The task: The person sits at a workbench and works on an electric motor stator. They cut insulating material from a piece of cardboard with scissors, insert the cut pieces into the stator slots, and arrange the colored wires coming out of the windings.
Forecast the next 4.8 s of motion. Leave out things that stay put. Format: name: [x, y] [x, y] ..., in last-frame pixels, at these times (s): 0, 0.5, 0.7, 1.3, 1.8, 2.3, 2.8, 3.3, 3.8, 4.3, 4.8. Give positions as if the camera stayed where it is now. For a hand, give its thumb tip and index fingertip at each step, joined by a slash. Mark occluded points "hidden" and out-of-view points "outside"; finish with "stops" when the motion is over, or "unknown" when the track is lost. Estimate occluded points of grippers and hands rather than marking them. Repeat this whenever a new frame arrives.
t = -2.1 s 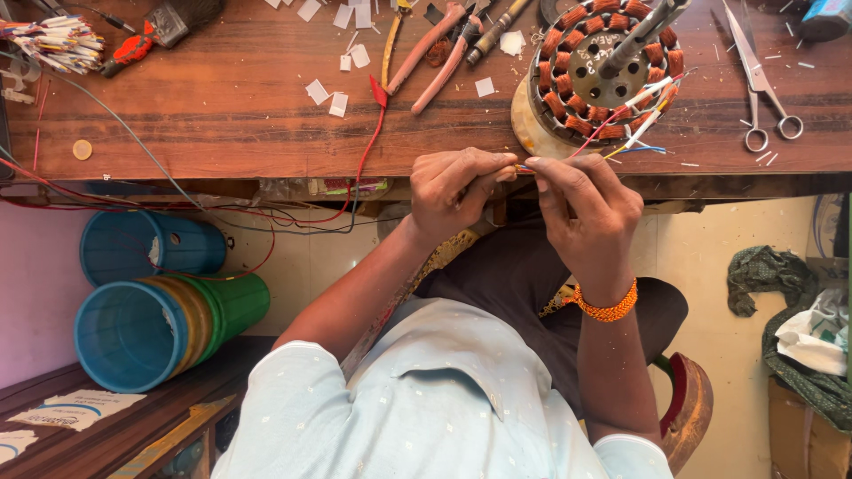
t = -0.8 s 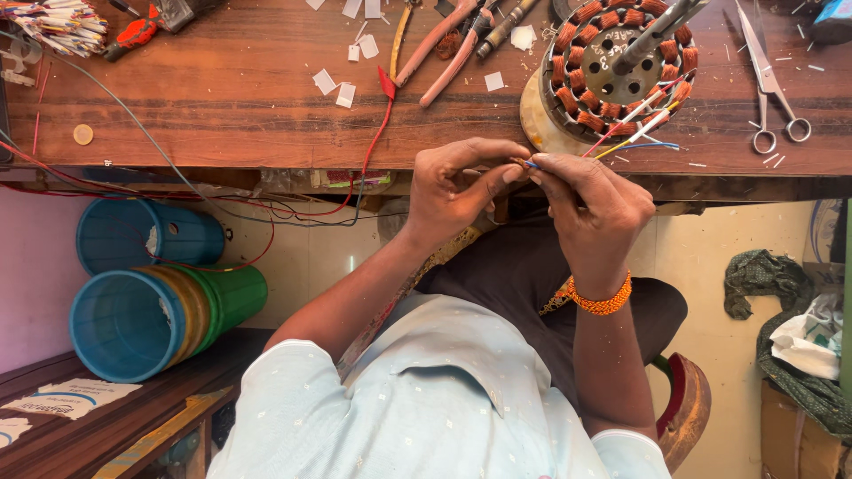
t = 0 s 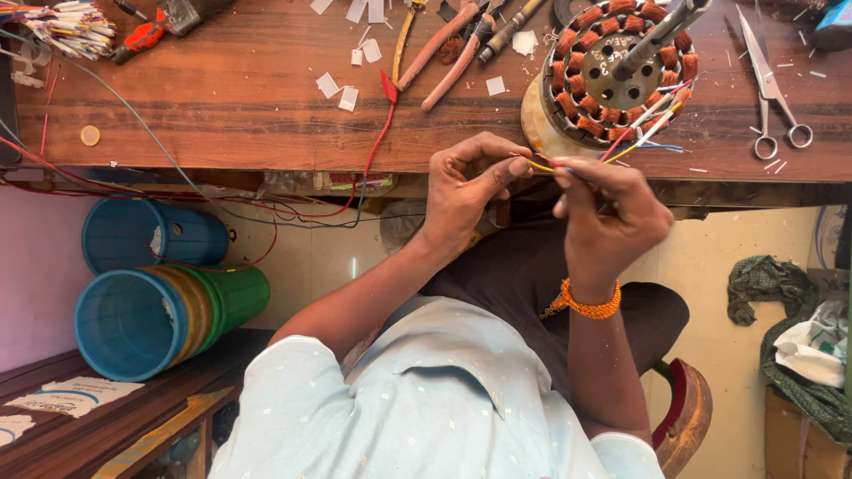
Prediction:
red, yellow and blue lead wires: [614, 150] [607, 148] [604, 150] [607, 159] [615, 159] [624, 164] [634, 154] [641, 155] [633, 150] [625, 148] [571, 154]
left hand: [520, 163]/[526, 154] [523, 166]/[528, 158] [519, 168]/[525, 159] [525, 176]/[531, 168] [526, 183]/[530, 172] [523, 191]/[549, 185] [535, 192]/[537, 181] [549, 171]/[547, 163] [533, 192]/[543, 177] [527, 191]/[554, 179] [509, 117]/[513, 94]
right hand: [561, 162]/[574, 161] [542, 166]/[550, 160] [546, 166]/[549, 153] [544, 181]/[550, 169] [543, 179]/[553, 166] [561, 204]/[566, 189] [566, 174]/[572, 163] [574, 175]/[577, 168] [566, 188]/[574, 173] [560, 182]/[567, 171] [789, 80]/[776, 45]

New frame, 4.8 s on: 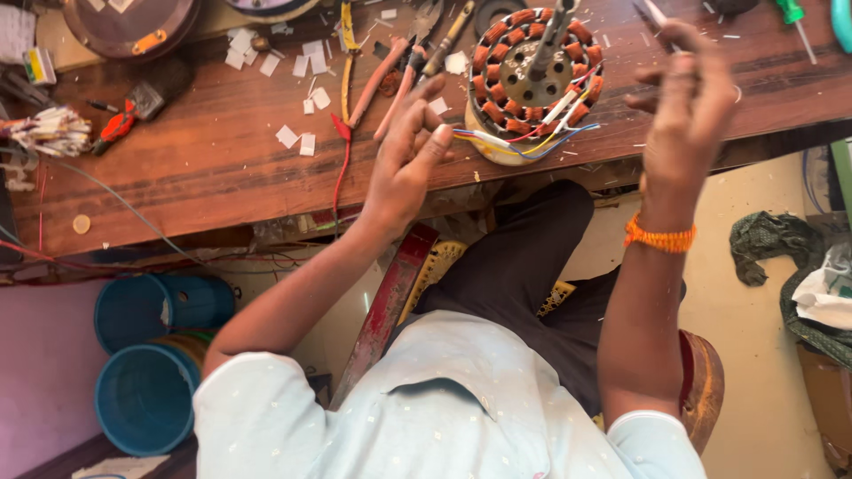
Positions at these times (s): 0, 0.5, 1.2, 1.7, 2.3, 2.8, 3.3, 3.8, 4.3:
motor stator with copper windings: [535, 75] [535, 75] [527, 75] [550, 69] [574, 43] [553, 35] [548, 47] [552, 50] [561, 59]
red, yellow and blue lead wires: [513, 146] [434, 110] [423, 125] [504, 123] [536, 111] [518, 108] [519, 114] [498, 112] [515, 122]
left hand: [449, 126]/[449, 105] [378, 22]/[389, 36] [360, 73]/[375, 78] [504, 98]/[503, 56] [535, 95]/[549, 73] [532, 88]/[534, 67] [524, 91]/[528, 72] [518, 103]/[521, 58] [511, 108]/[526, 85]
right hand: [683, 42]/[664, 16] [628, 119]/[612, 98] [576, 99]/[617, 35] [557, 109]/[570, 85] [555, 100]/[555, 75] [547, 96]/[552, 83] [534, 97]/[554, 70] [539, 97]/[545, 86] [544, 100]/[552, 92]

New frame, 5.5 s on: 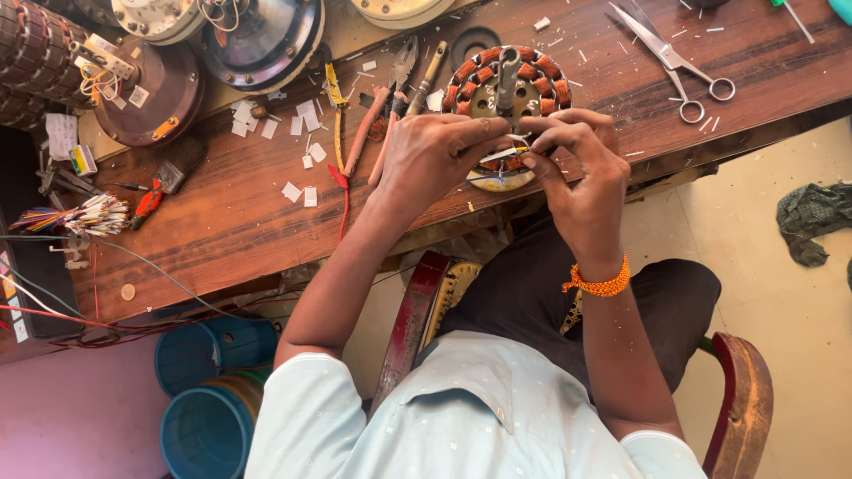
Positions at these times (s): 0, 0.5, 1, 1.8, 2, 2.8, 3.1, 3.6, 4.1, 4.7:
motor stator with copper windings: [506, 105] [487, 106] [494, 116] [499, 117] [495, 119] [498, 120] [500, 118] [501, 119] [504, 112] [503, 108]
red, yellow and blue lead wires: [487, 160] [464, 156] [467, 148] [460, 145] [456, 145] [467, 154] [467, 155] [467, 147] [452, 142] [456, 153]
left hand: [507, 141]/[506, 124] [474, 163]/[472, 141] [476, 166]/[490, 143] [481, 166]/[480, 148] [477, 169]/[475, 143] [467, 176]/[462, 158] [476, 173]/[467, 159] [481, 172]/[474, 163] [484, 170]/[486, 155] [475, 159]/[472, 140]
right hand: [523, 151]/[535, 139] [496, 157]/[497, 136] [499, 162]/[501, 142] [493, 167]/[494, 145] [489, 161]/[491, 147] [492, 166]/[493, 152] [491, 164]/[495, 152] [493, 164]/[503, 158] [508, 157]/[508, 145] [519, 155]/[518, 149]

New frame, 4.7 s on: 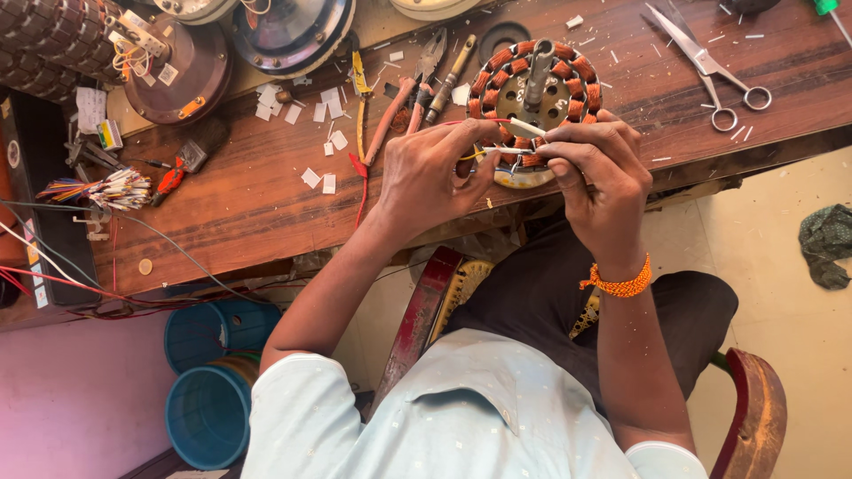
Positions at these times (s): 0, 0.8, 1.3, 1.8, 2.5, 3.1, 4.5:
red, yellow and blue lead wires: [482, 146] [483, 112] [477, 116] [491, 99] [463, 154] [451, 184] [458, 121]
left hand: [501, 153]/[499, 133] [505, 152]/[505, 130] [504, 154]/[533, 130] [502, 127]/[500, 111] [412, 161]/[430, 145] [383, 186]/[358, 126] [495, 165]/[504, 147]
right hand: [547, 152]/[545, 145] [548, 168]/[537, 149] [555, 171]/[543, 152] [511, 165]/[518, 154] [558, 178]/[554, 165] [484, 206]/[490, 192] [505, 166]/[517, 157]

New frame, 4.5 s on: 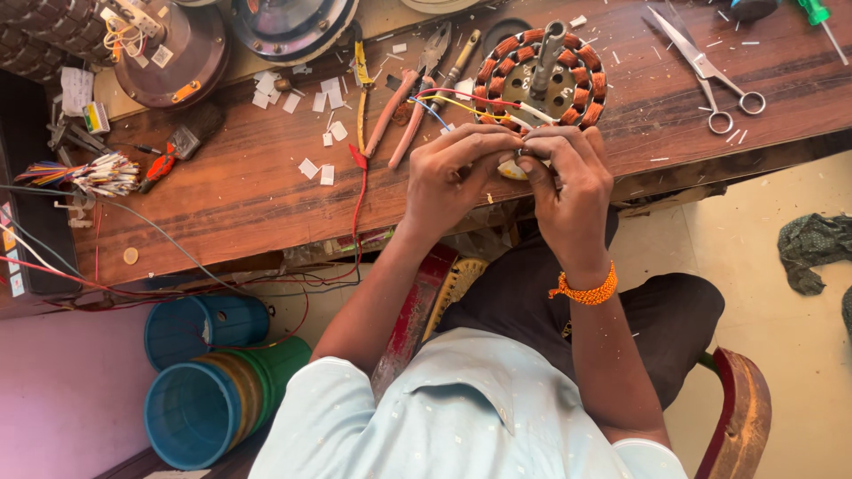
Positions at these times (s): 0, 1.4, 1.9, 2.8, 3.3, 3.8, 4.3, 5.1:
motor stator with copper windings: [541, 90] [539, 95] [540, 93] [542, 95] [545, 92] [546, 93] [533, 86] [494, 70]
red, yellow and blue lead wires: [469, 106] [460, 102] [458, 121] [454, 126] [468, 104] [492, 96] [490, 105] [446, 80]
left hand: [504, 153]/[514, 134] [498, 161]/[506, 142] [490, 183]/[482, 149] [496, 186]/[488, 170] [507, 172]/[506, 162] [523, 137]/[522, 125] [531, 138]/[527, 126] [493, 126]/[483, 109]
right hand: [515, 153]/[527, 145] [516, 160]/[522, 145] [519, 157]/[523, 149] [513, 169]/[522, 157] [539, 180]/[552, 169] [610, 204]/[605, 204] [625, 213]/[615, 212] [843, 76]/[823, 85]

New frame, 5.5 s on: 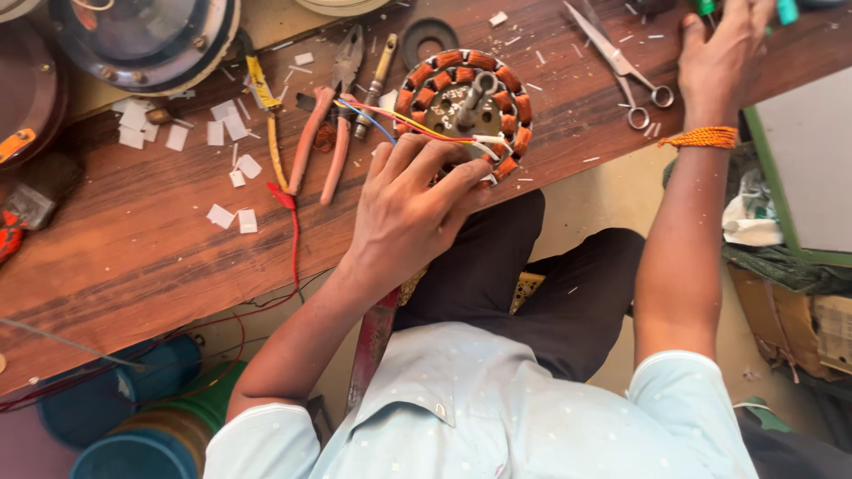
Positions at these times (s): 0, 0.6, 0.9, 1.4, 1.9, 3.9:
motor stator with copper windings: [463, 116] [466, 118] [463, 120] [457, 118] [462, 115] [476, 79]
red, yellow and blue lead wires: [402, 122] [408, 131] [400, 131] [385, 123] [388, 121] [420, 79]
green-handled screwdriver: [706, 9] [743, 30] [756, 139] [574, 202] [565, 219] [583, 87]
left hand: [482, 192]/[482, 165] [521, 215]/[528, 189] [524, 205]/[532, 192] [520, 198]/[520, 187] [519, 193]/[514, 180] [177, 229]/[178, 230]
right hand: [691, 15]/outside [761, 7]/outside [760, 149]/[781, 125] [560, 204]/[600, 199] [550, 212]/[588, 204] [634, 86]/[632, 93]

